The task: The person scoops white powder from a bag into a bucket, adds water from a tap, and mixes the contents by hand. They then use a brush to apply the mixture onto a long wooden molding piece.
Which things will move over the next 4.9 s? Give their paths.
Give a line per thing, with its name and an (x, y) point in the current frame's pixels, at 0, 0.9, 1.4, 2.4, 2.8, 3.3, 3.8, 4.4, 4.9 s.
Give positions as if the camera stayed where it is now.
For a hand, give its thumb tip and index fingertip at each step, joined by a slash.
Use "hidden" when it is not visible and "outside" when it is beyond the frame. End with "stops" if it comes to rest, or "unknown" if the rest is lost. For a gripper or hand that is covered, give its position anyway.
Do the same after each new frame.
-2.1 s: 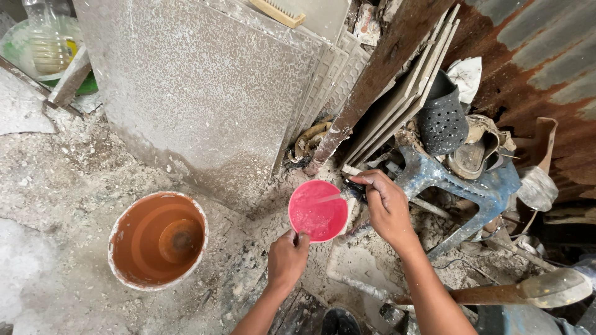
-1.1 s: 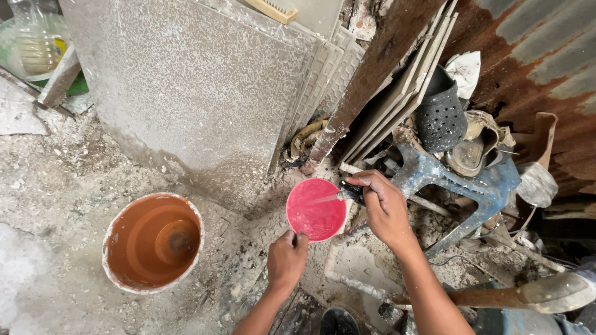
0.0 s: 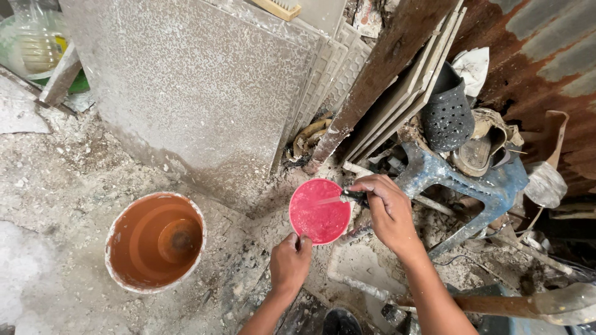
pink plastic water dipper: (319, 211) (209, 223) (122, 272) (105, 266) (169, 213) (334, 210) (319, 202) (314, 202) (312, 203)
black tap handle: (358, 196) (367, 188) stops
left hand: (305, 237)/(306, 252) (208, 253)/(213, 269) (141, 298)/(140, 311) (136, 283)/(129, 285) (193, 246)/(177, 242) (325, 241)/(317, 242) (315, 236)/(307, 237) (310, 234)/(310, 239) (308, 235)/(308, 243)
right hand: (375, 194)/(357, 189) (289, 221)/(287, 224) (185, 235)/(189, 233) (210, 244)/(217, 235) (336, 220)/(324, 194) (358, 192)/(360, 178) (356, 187)/(351, 175) (376, 194)/(357, 179) (380, 195)/(359, 178)

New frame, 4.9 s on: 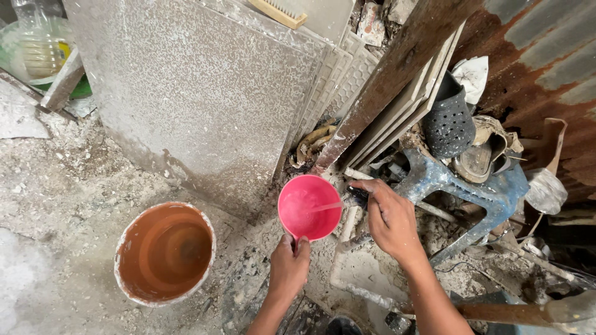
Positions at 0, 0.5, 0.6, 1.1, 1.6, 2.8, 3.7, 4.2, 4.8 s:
pink plastic water dipper: (309, 207) (307, 207) (307, 207) (307, 208) (309, 210) (307, 217) (101, 277) (203, 71) outside
black tap handle: (359, 195) (359, 194) (359, 194) (359, 194) (361, 195) (369, 204) stops
left hand: (305, 240)/(305, 247) (304, 239)/(304, 248) (304, 240)/(305, 248) (303, 241)/(303, 249) (304, 242)/(306, 250) (301, 244)/(298, 254) (129, 305)/(124, 299) (182, 144)/(188, 118) (292, 11)/outside
right hand: (376, 200)/(355, 183) (377, 198)/(356, 182) (378, 198)/(357, 183) (379, 199)/(358, 184) (379, 196)/(356, 187) (385, 210)/(377, 218) (211, 262)/(209, 256) (336, 262)/(317, 246) (317, 270)/(298, 256)

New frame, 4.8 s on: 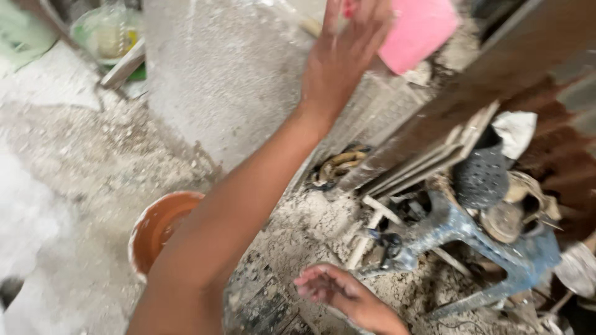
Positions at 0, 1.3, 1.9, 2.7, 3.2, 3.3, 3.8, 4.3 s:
pink plastic water dipper: (416, 31) outside hidden hidden hidden hidden hidden hidden
orange plastic bucket: (168, 234) outside hidden hidden outside outside outside outside
left hand: (349, 42)/(394, 4) outside unknown
right hand: (321, 296)/(304, 277) outside/(37, 173) outside outside outside outside outside outside

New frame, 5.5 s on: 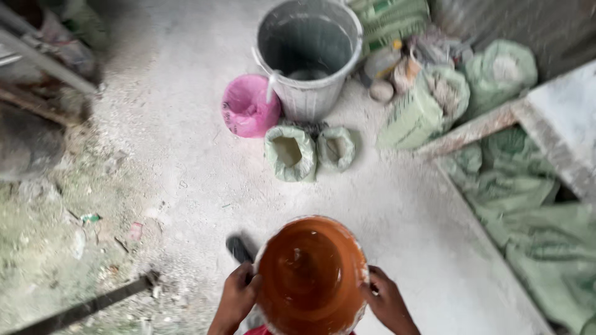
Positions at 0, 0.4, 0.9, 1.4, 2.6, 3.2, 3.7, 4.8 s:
orange plastic bucket: (311, 276) (313, 258) (315, 226) (309, 209) stops
large open green sack of white powder: (290, 154) (290, 154) (290, 154) (290, 154) (294, 162) (293, 163) (296, 166) (291, 162)
left hand: (258, 277)/(253, 283) (277, 245)/(271, 244) (298, 218)/(295, 217) (270, 221)/(273, 221) (290, 144)/(288, 144) (293, 139)/(290, 139) (300, 147)/(297, 143) (287, 141)/(284, 139)
right hand: (359, 280)/(356, 275) (345, 294)/(347, 296) (332, 248)/(331, 252) (345, 216)/(352, 218) (307, 151)/(310, 147) (299, 167)/(298, 166) (324, 185)/(322, 182) (295, 137)/(296, 135)

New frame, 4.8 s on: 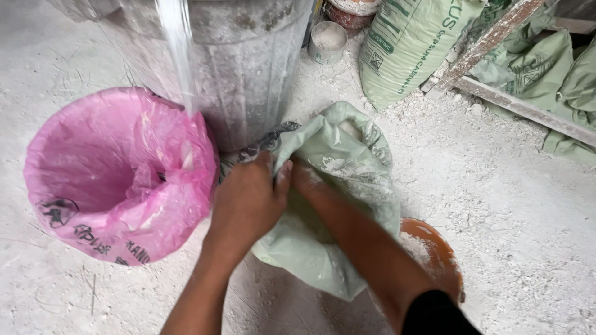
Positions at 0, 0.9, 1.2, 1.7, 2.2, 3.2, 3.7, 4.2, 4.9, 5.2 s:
large open green sack of white powder: (326, 207) (319, 225) (321, 221) (317, 216) (319, 219) (303, 218) (307, 228) (307, 221) stops
left hand: (286, 165)/(269, 169) (296, 169)/(284, 171) (304, 167)/(286, 170) (314, 171)/(294, 173) (307, 171)/(282, 175) (273, 159)/(262, 173) (284, 155)/(272, 171) (297, 165)/(277, 175) (303, 165)/(280, 175) (297, 170)/(279, 182)
right hand: (263, 162)/(257, 160) (290, 186)/(279, 187) (297, 197)/(286, 202) (443, 221)/(403, 224) (409, 247)/(402, 237) (279, 187)/(278, 184) (278, 233)/(271, 227) (298, 199)/(288, 193) (409, 263)/(401, 250) (417, 252)/(406, 229)

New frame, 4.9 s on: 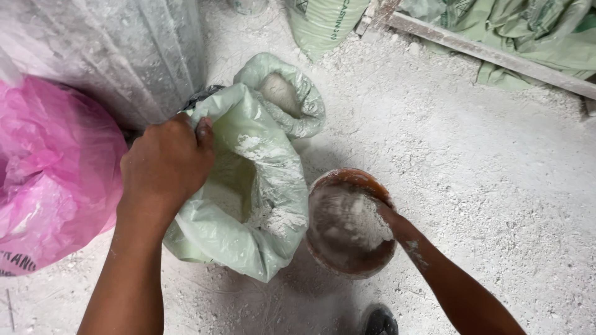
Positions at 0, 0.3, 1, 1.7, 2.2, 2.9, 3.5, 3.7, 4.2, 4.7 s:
large open green sack of white powder: (237, 183) (233, 184) (210, 189) (236, 187) (230, 184) (223, 189) (229, 189) (232, 185) stops
left hand: (208, 121)/(189, 138) (201, 128)/(188, 145) (182, 135)/(179, 148) (207, 128)/(192, 137) (205, 126)/(186, 137) (188, 133)/(183, 130) (196, 118)/(190, 110) (202, 121)/(192, 113) (207, 122)/(191, 119) (205, 130)/(187, 121)
right hand: (361, 209)/(354, 198) (361, 196)/(350, 176) (205, 161)/(205, 168) (311, 155)/(296, 154) (364, 206)/(360, 195) (197, 156)/(197, 159) (218, 147)/(191, 152) (228, 162)/(204, 171) (349, 167)/(327, 172) (368, 199)/(360, 201)

